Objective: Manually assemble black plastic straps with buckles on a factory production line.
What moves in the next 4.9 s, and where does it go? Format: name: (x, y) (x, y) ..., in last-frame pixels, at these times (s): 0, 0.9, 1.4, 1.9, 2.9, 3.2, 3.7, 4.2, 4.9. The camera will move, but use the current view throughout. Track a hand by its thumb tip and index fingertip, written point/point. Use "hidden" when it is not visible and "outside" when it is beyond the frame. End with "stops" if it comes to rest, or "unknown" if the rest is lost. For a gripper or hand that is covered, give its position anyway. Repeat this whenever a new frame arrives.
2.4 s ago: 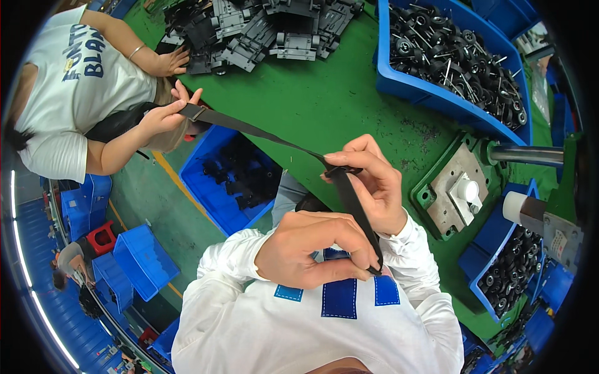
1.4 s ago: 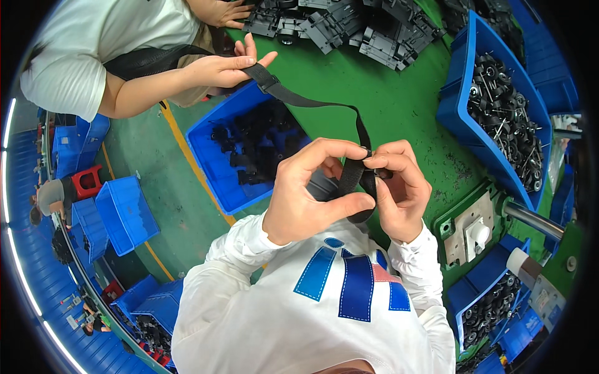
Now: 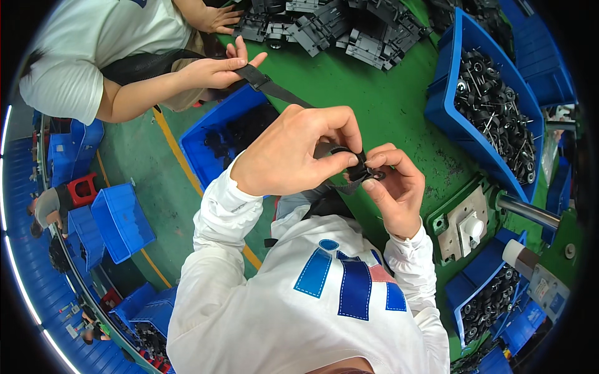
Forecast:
black webbing strap: (323, 150) (349, 145) (376, 173) (417, 232) (378, 202) (383, 209) (364, 182) (366, 178) (395, 212)
black plastic buckle clip: (363, 171) (378, 176) (421, 237) (439, 264) (457, 235) (436, 223) (429, 217) (430, 218) (424, 218)
left hand: (349, 160)/(350, 149) (350, 248)/(361, 208) (362, 163)/(361, 158) (419, 252)/(431, 238) (402, 214)/(404, 205) (410, 221)/(408, 212) (411, 222)/(415, 222) (416, 220)/(415, 214) (407, 169)/(409, 164)
right hand: (364, 186)/(369, 165) (383, 187)/(376, 164) (431, 241)/(420, 221) (448, 268)/(444, 249) (464, 243)/(466, 228) (438, 229)/(442, 212) (424, 225)/(439, 214) (425, 228)/(438, 212) (420, 224)/(429, 208)

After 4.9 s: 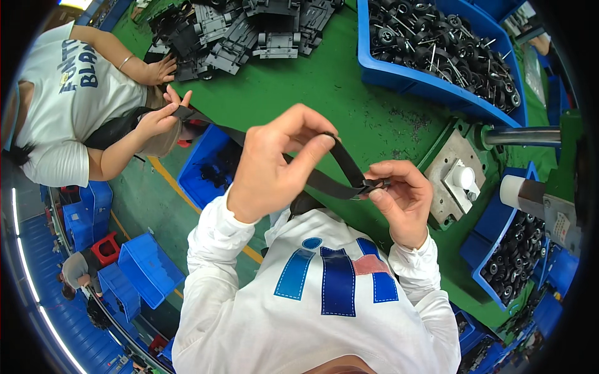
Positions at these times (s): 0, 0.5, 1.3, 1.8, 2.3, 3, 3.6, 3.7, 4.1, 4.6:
black webbing strap: (332, 188) (287, 162) (234, 143) (239, 120) (236, 129) (239, 130) (249, 127) (248, 128) (250, 134) (262, 124)
black plastic buckle clip: (373, 185) (320, 158) (254, 140) (261, 132) (265, 132) (262, 139) (264, 147) (263, 151) (264, 156) (266, 157)
left hand: (327, 142)/(329, 136) (223, 84)/(224, 81) (219, 127)/(206, 121) (239, 145)/(220, 128) (235, 155)/(228, 150) (233, 158)/(228, 163) (240, 157)/(223, 142) (241, 156)/(225, 142) (247, 165)/(231, 150) (237, 157)/(234, 143)
right hand: (372, 194)/(374, 173) (323, 168)/(316, 152) (258, 148)/(255, 130) (260, 143)/(264, 120) (261, 145)/(264, 120) (259, 150)/(252, 130) (264, 155)/(271, 147) (264, 156)/(271, 149) (264, 157)/(271, 151) (270, 159)/(266, 156)

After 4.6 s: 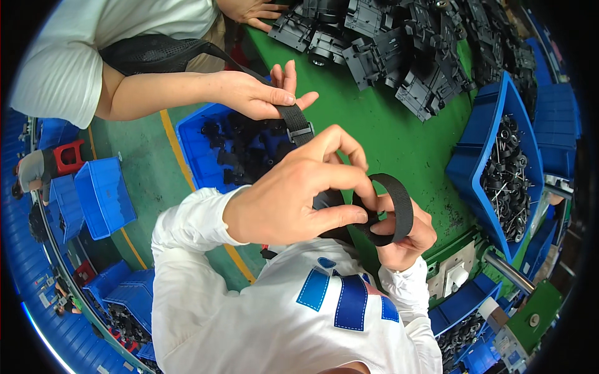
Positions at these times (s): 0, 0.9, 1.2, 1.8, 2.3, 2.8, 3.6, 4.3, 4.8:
black webbing strap: (398, 198) (390, 201) (384, 203) (375, 193) (374, 191) (363, 181) (351, 155) (354, 153) (354, 169)
black plastic buckle clip: (372, 222) (363, 217) (356, 219) (355, 213) (355, 208) (369, 206) (383, 186) (385, 184) (376, 180)
left hand: (359, 220)/(368, 206) (355, 210)/(355, 206) (346, 211)/(346, 208) (343, 201)/(355, 188) (349, 185)/(342, 176) (333, 167)/(319, 175) (317, 116)/(306, 110) (318, 101)/(305, 101) (347, 143)/(357, 138)
right hand: (373, 224)/(376, 224) (368, 224)/(369, 221) (363, 223)/(364, 220) (360, 215)/(362, 209) (360, 213)/(365, 204) (365, 211)/(371, 186) (376, 197)/(385, 172) (377, 196)/(388, 175) (384, 185)/(382, 167)

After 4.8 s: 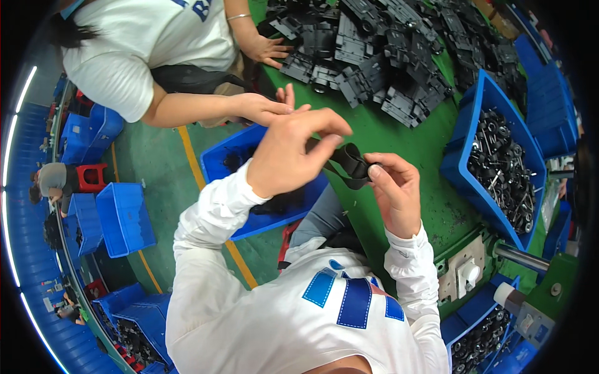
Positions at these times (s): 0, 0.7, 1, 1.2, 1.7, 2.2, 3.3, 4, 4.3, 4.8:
black webbing strap: (346, 161) (352, 151) (365, 152) (378, 150) (367, 151) (347, 153) (305, 127) (282, 107) (277, 101) (267, 73)
black plastic buckle clip: (367, 170) (374, 167) (385, 171) (394, 168) (401, 168) (375, 180) (339, 137) (309, 112) (297, 102) (299, 78)
left hand: (338, 139)/(345, 135) (320, 140)/(327, 118) (344, 134)/(350, 126) (345, 112)/(352, 105) (319, 119)/(320, 111) (293, 101)/(295, 95) (293, 95)/(298, 89) (278, 84)/(277, 77) (272, 84)/(273, 78) (243, 36)/(242, 33)
right hand: (373, 174)/(370, 160) (369, 177)/(378, 160) (380, 181)/(392, 166) (388, 177)/(401, 165) (400, 174)/(409, 166) (373, 188)/(381, 183) (341, 148)/(347, 133) (312, 120)/(314, 103) (297, 109)/(298, 91) (295, 89)/(299, 77)

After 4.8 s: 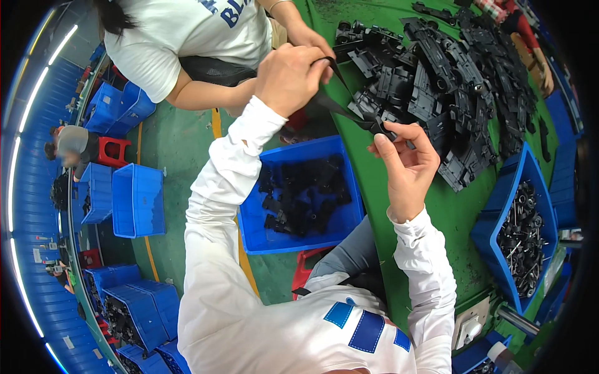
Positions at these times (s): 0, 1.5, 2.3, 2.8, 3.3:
black webbing strap: (346, 112) (313, 90) (315, 96) (321, 137) (320, 122)
black plastic buckle clip: (382, 130) (330, 86) (335, 96) (344, 119) (345, 118)
left hand: (325, 62)/(323, 57) (300, 100)/(313, 86) (306, 57)/(304, 54) (315, 71)/(311, 66) (303, 58)/(301, 54)
right hand: (375, 140)/(382, 129) (326, 89)/(329, 85) (334, 102)/(345, 102) (347, 128)/(354, 128) (345, 141)/(352, 121)

